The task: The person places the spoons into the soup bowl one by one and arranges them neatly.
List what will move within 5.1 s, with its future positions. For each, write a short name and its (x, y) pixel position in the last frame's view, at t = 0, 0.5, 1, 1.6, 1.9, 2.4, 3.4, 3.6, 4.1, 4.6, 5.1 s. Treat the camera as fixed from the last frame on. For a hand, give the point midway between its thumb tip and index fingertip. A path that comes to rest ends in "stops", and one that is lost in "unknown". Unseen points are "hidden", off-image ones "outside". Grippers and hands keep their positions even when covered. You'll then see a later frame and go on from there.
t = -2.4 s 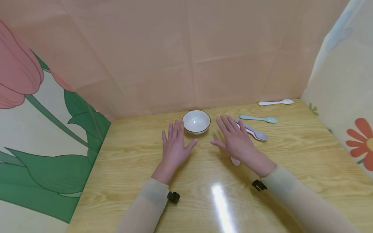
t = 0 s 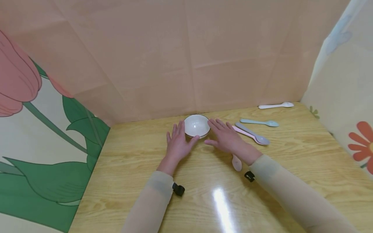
white soup bowl with dark rim: (197, 126) (197, 128) (196, 132) (195, 135) stops
pink plastic spoon: (234, 156) (234, 156) (234, 156) (234, 156) (234, 156) (234, 156) (234, 156) (234, 156) (228, 155) (229, 150) (228, 147)
right hand: (214, 131) (214, 134) (215, 138) (215, 143) (219, 141) (232, 138) (236, 144) (236, 144) (237, 144) (239, 143) (235, 137)

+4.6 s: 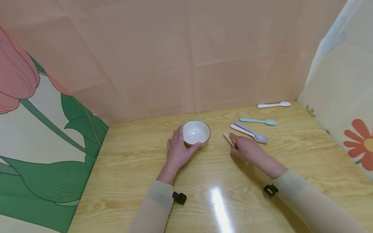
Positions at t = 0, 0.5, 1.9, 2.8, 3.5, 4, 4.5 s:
pink plastic spoon: (234, 146) (234, 143) (203, 116) (192, 124) (191, 128) stops
right hand: (239, 141) (236, 135) (209, 106) (197, 115) (195, 120) (194, 122) (197, 121)

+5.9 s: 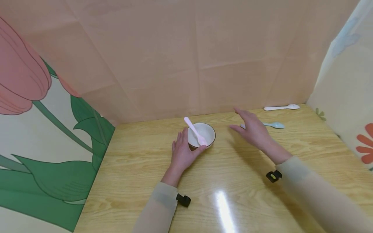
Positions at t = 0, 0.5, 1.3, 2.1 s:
right hand: (240, 117) (256, 115) (280, 109) (285, 108)

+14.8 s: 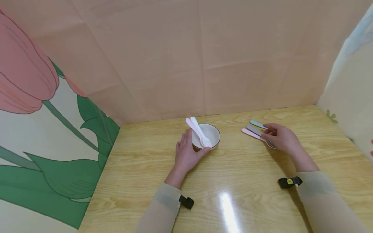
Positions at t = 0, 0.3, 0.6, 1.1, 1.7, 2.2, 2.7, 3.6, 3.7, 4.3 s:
gray-blue plastic spoon: (261, 135) (262, 136) (262, 136) (263, 136) (259, 135) (252, 130) (238, 127) (217, 125) (216, 125) (208, 126)
right hand: (269, 130) (269, 132) (270, 132) (269, 133) (266, 130) (257, 125) (243, 121) (223, 118) (222, 118) (214, 118)

